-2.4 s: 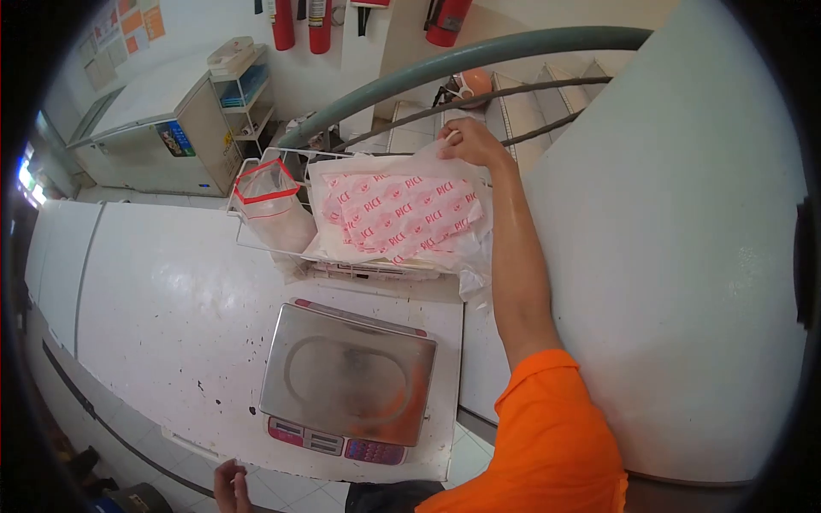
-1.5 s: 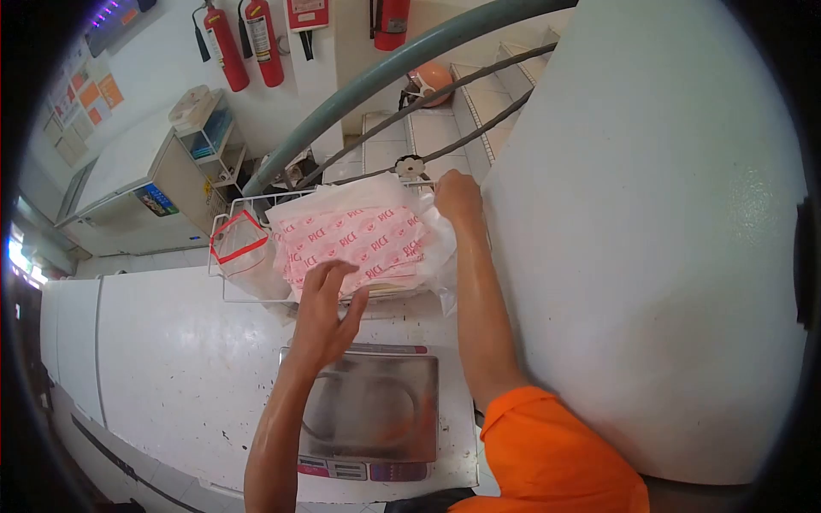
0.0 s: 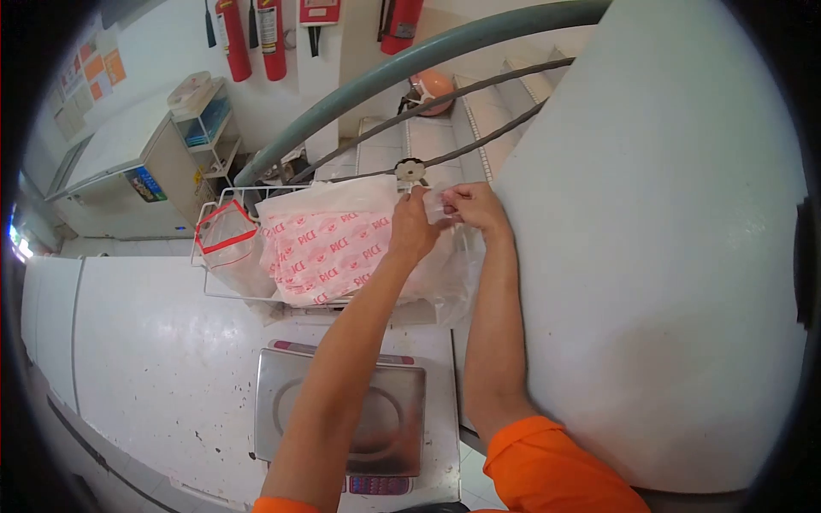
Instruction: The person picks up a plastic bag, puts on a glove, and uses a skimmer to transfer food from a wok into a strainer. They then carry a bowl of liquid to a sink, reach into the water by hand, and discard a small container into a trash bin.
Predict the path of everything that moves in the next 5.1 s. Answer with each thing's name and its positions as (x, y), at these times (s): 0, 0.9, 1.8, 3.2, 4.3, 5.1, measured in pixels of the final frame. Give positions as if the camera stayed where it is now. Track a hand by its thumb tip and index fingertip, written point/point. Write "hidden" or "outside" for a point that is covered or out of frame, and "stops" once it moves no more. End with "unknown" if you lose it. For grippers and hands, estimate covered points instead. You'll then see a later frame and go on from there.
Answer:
clear plastic glove: (439, 212) (436, 215) (412, 222) (418, 466) outside hidden
left hand: (439, 205)/(422, 196) (424, 197)/(410, 190) (411, 264)/(383, 214) (463, 286)/(453, 224) outside outside
right hand: (445, 193)/(442, 198) (458, 209)/(456, 207) (459, 150)/(453, 162) (429, 471)/(436, 448) outside unknown

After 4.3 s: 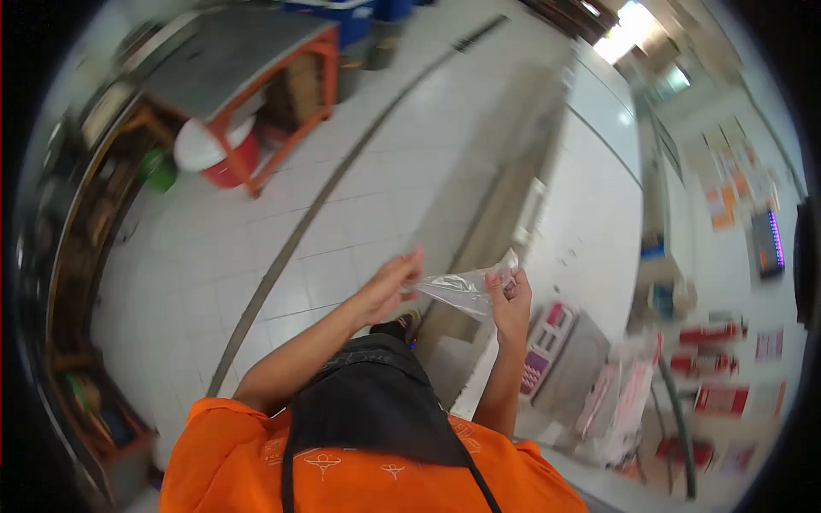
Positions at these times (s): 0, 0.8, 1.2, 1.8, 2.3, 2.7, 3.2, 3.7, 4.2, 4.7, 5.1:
clear plastic glove: (464, 287) (157, 289) (105, 281) (54, 303) (39, 300) (31, 262) hidden (38, 217) (43, 219) (44, 205) (50, 207)
left hand: (419, 258)/(423, 263) (148, 308)/(156, 306) (97, 294)/(101, 292) (55, 304)/(58, 310) (39, 301)/(41, 306) (30, 265)/(30, 268) unknown
right hand: (494, 274)/(497, 273) (154, 257)/(161, 256) (103, 256)/(111, 257) (50, 289)/(46, 276) (40, 294)/(39, 287) (34, 255)/(32, 252) unknown

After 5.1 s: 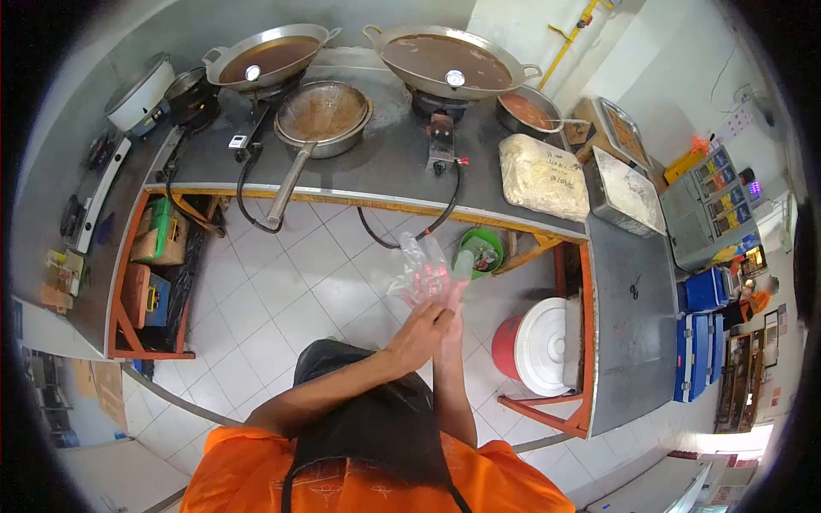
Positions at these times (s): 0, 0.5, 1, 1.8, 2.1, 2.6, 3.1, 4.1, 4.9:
clear plastic glove: (431, 276) (427, 247) (398, 150) (288, 73) (193, 101) (119, 144) (120, 153) stops
left hand: (446, 330)/(453, 318) (450, 284)/(452, 276) (418, 208)/(422, 198) (267, 146)/(267, 144) (170, 255)/(168, 254) (138, 318)/(138, 323) (152, 336)/(156, 339) (142, 311)/(146, 313) (146, 316)/(150, 318)
right hand: (468, 287)/(441, 265) (466, 233)/(434, 220) (444, 106)/(411, 88) (283, 55)/(284, 50) (181, 102)/(183, 109) (109, 152)/(115, 155) (115, 159)/(118, 156) stops

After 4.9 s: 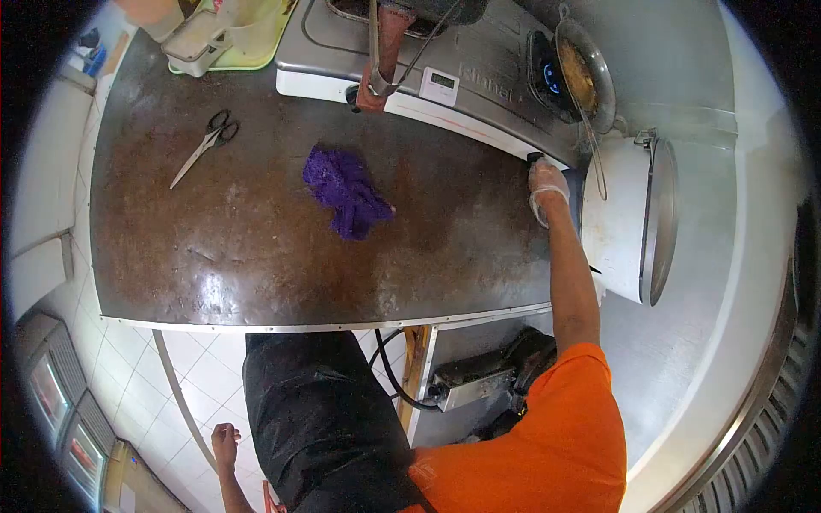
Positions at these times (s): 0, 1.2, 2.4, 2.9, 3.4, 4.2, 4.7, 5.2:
clear plastic glove: (548, 183) (603, 181) (602, 200) (650, 462) outside outside outside outside
metal mesh skimmer: (580, 80) (609, 74) (626, 98) (753, 344) outside outside outside outside
left hand: (229, 425)/(230, 426) (216, 403)/(218, 402) (201, 396)/(201, 396) (194, 363)/(195, 360) (263, 408)/(260, 401) outside (343, 503)/(333, 497) (320, 504)/(310, 500)
right hand: (538, 170)/(539, 171) (602, 171)/(597, 168) (596, 188)/(596, 189) (677, 443)/(663, 451) outside outside outside outside

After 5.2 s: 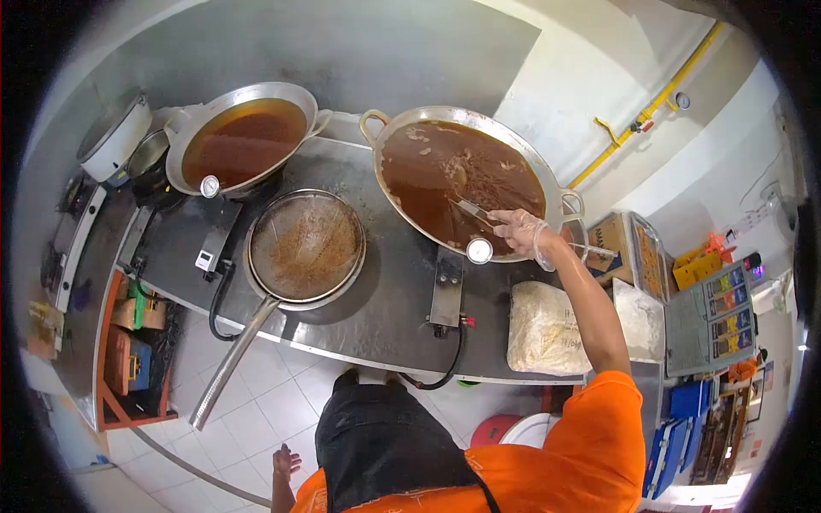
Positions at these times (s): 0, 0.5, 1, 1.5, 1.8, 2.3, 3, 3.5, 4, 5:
clear plastic glove: (523, 233) (533, 245) (520, 258) (406, 338) (393, 335) (573, 241) (532, 230) (504, 216) (504, 227) (420, 334)
metal mesh skimmer: (454, 180) (425, 179) (393, 175) (285, 249) (304, 242) (508, 139) (493, 173) (447, 163) (412, 164) (307, 250)
left hand: (284, 444)/(291, 452) (303, 450)/(310, 457) (275, 442)/(283, 449) (277, 446)/(285, 450) (290, 460)/(300, 466) (290, 429)/(296, 435) (304, 450)/(308, 455) (298, 449)/(304, 454) (290, 451)/(296, 456) (291, 441)/(297, 447)
right hand: (497, 232)/(490, 218) (506, 243)/(498, 225) (485, 252)/(481, 233) (381, 327)/(388, 317) (369, 322)/(375, 320) (545, 224)/(544, 205) (518, 231)/(514, 224) (477, 214)/(469, 199) (476, 224)/(471, 209) (404, 325)/(406, 314)

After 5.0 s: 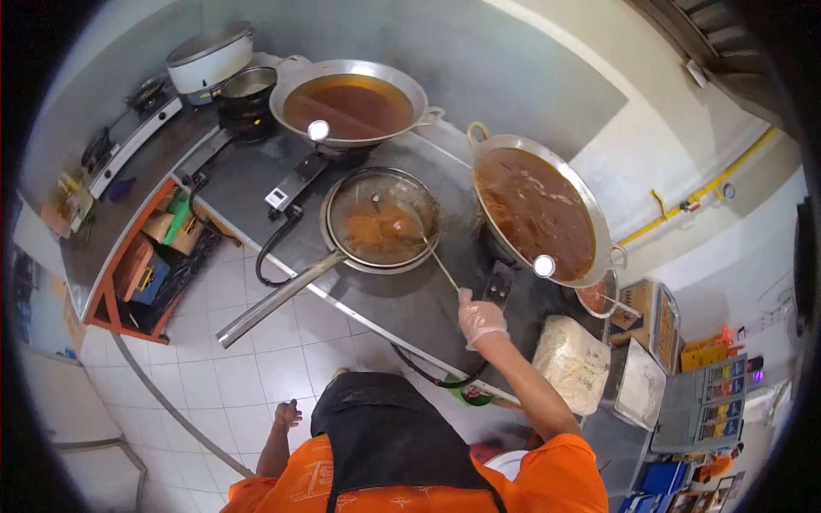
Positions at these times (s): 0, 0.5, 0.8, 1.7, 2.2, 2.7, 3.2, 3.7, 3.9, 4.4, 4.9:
clear plastic glove: (481, 319) (486, 301) (603, 269) (607, 291) (600, 280) (599, 283) (593, 281) (469, 302) (464, 298) (605, 265) (601, 277)
metal mesh skimmer: (405, 215) (423, 188) (560, 165) (561, 225) (532, 208) (517, 197) (511, 182) (405, 210) (417, 197) (569, 161) (580, 211)
left hand: (293, 399)/(296, 408) (296, 409)/(298, 417) (299, 397)/(301, 404) (303, 405)/(304, 412) (296, 401)/(297, 408) (295, 404)/(296, 412) (290, 403)/(292, 410) (285, 403)/(290, 410) (287, 417)/(292, 425) (298, 388)/(299, 397) (300, 404)/(304, 414)
right hand: (470, 307)/(474, 299) (465, 282)/(463, 289) (588, 250)/(585, 252) (591, 288)/(591, 293) (580, 273)/(584, 281) (579, 270)/(582, 278) (570, 268)/(573, 279) (457, 290)/(461, 284) (450, 280)/(449, 279) (590, 247)/(588, 251) (592, 271)/(594, 271)

